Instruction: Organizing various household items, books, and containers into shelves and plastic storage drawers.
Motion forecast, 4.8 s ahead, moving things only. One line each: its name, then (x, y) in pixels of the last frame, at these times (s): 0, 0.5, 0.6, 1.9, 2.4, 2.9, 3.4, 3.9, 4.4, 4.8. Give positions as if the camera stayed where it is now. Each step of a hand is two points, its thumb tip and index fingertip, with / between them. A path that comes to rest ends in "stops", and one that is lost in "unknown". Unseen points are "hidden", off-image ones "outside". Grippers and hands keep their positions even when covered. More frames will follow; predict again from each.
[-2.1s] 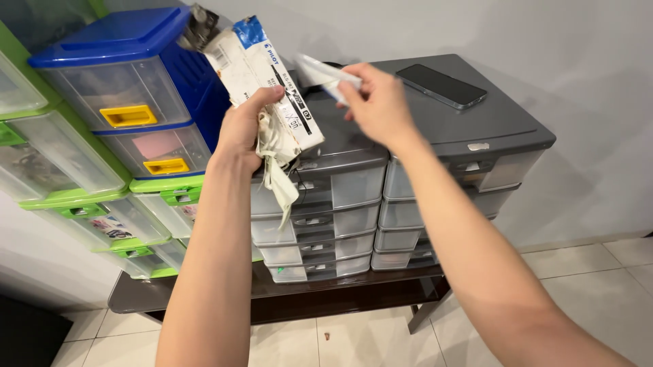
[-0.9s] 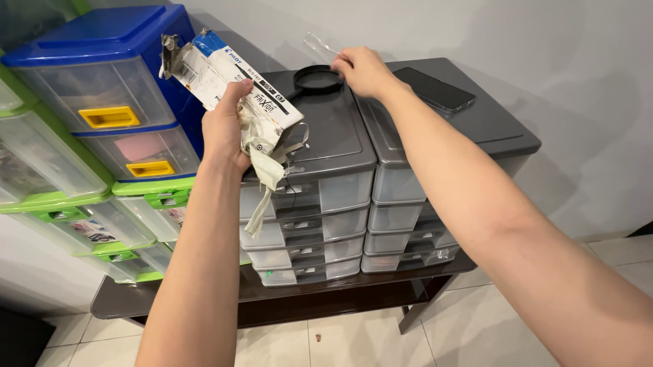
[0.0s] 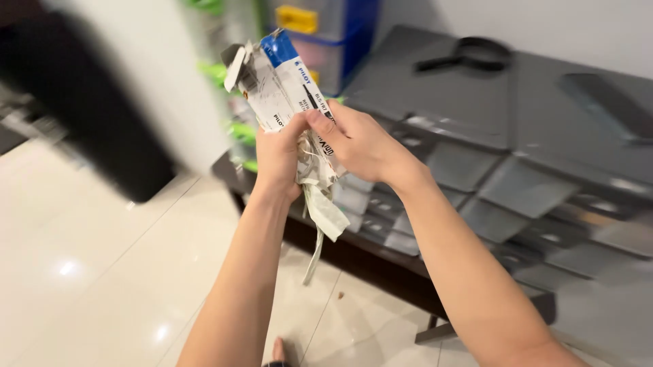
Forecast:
torn Pilot pen box bundled with pale strips: (291, 110) (143, 205) (96, 240) outside outside outside outside outside outside outside
left hand: (306, 114)/(304, 101) (169, 207)/(167, 194) (125, 237)/(123, 229) outside outside outside outside outside outside outside
right hand: (310, 116)/(311, 118) (172, 231)/(166, 188) (131, 259)/(117, 229) outside outside outside outside outside outside outside

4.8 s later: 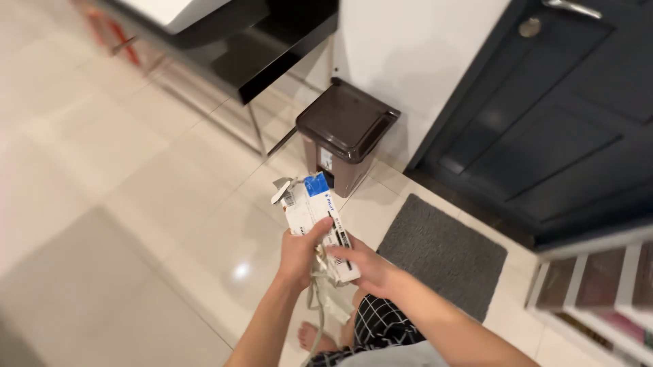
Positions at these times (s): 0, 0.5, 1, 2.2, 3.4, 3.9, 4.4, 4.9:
torn Pilot pen box bundled with pale strips: (316, 219) (312, 83) (277, 32) (299, 83) (296, 129) (306, 117) (345, 141) (337, 157)
red plastic bin liner: hidden hidden hidden hidden (302, 110) (302, 110) (325, 141) (332, 153)
left hand: (330, 222)/(331, 217) (320, 90)/(320, 93) (283, 47)/(288, 55) (288, 95)/(287, 114) (276, 122)/(275, 133) (285, 133)/(287, 138) (327, 151)/(326, 150) (322, 174)/(329, 164)
right hand: (333, 249)/(322, 236) (317, 114)/(307, 125) (268, 74)/(274, 73) (296, 112)/(292, 115) (292, 147)/(287, 149) (310, 140)/(309, 142) (347, 158)/(353, 164) (349, 178)/(350, 177)

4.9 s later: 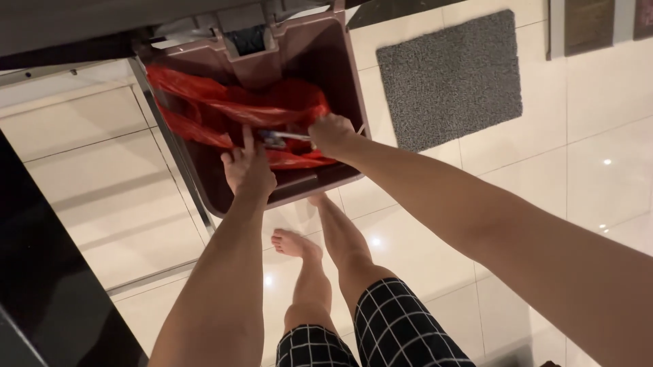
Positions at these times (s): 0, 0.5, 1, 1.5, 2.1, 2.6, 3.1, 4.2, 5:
torn Pilot pen box bundled with pale strips: (288, 137) (295, 133) (314, 116) (290, 109) hidden hidden hidden hidden hidden
red plastic bin liner: (245, 114) (257, 116) (300, 97) (266, 98) hidden hidden hidden hidden hidden
left hand: (265, 177)/(258, 141) (254, 174)/(256, 177) (292, 166)/(294, 171) (283, 162)/(266, 122) unknown
right hand: (323, 146)/(320, 142) (307, 141)/(309, 133) (324, 138)/(334, 101) (343, 131)/(346, 111) unknown

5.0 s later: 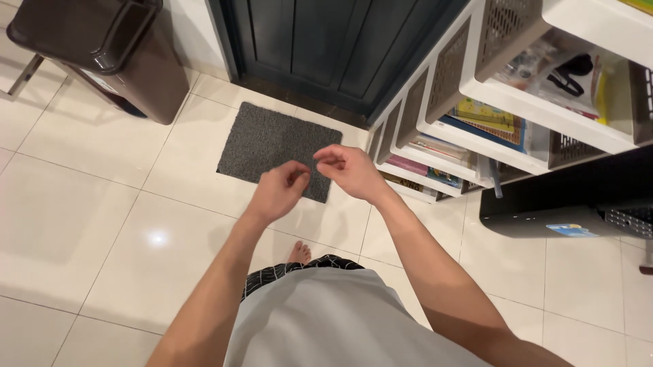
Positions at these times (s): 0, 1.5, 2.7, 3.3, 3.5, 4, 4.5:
left hand: (305, 175)/(306, 172) outside outside outside outside outside outside
right hand: (320, 167)/(315, 158) outside outside outside outside outside outside

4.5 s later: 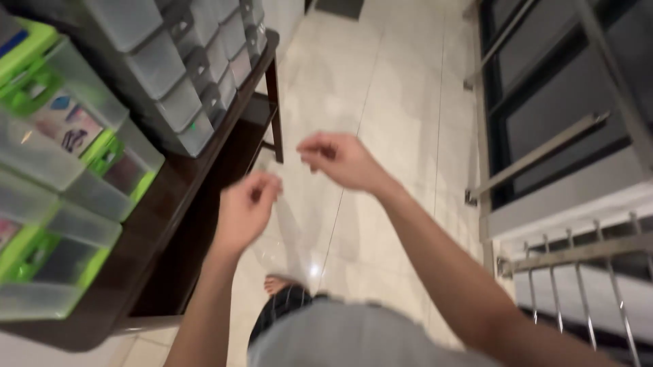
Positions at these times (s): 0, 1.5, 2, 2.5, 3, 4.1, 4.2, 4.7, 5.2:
black magnifying glass: hidden outside (97, 72) (111, 92) (115, 109) outside outside outside outside
left hand: (278, 184)/(280, 185) outside (158, 184)/(134, 176) (165, 186)/(144, 181) (170, 190)/(151, 188) (16, 53)/(6, 36) (9, 45)/outside outside outside
right hand: (307, 159)/(302, 154) (135, 44)/(117, 25) (129, 60)/(129, 66) (66, 38)/(75, 53) outside (105, 51)/(102, 60) (105, 56)/(105, 64) (112, 43)/(108, 56) (104, 59)/(103, 73)

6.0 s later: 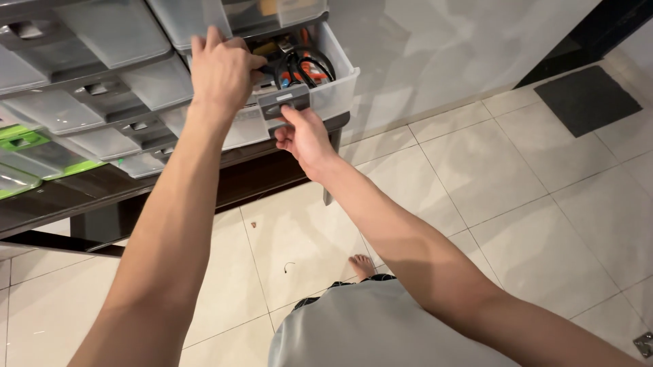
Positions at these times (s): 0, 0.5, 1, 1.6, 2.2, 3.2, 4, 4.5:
black magnifying glass: (297, 68) (290, 68) (307, 61) (295, 59) (293, 54) (276, 38) (280, 51) (277, 53)
black-handled scissors: (311, 67) (311, 67) (311, 67) (311, 67) (311, 67) (296, 66) (293, 48) (293, 46)
left hand: (257, 81)/(263, 65) (251, 81)/(254, 66) (254, 68)/(268, 56) (249, 74)/(249, 58) (251, 83)/(259, 62) (239, 65)/(243, 45) (247, 79)/(249, 61) (247, 79)/(251, 68)
right hand: (286, 108)/(281, 114) (284, 110)/(283, 119) (285, 113)/(282, 123) (281, 115)/(282, 126) (282, 115)/(280, 126) (312, 90)/(320, 54) (300, 68)/(319, 15) (301, 36)/(304, 36)

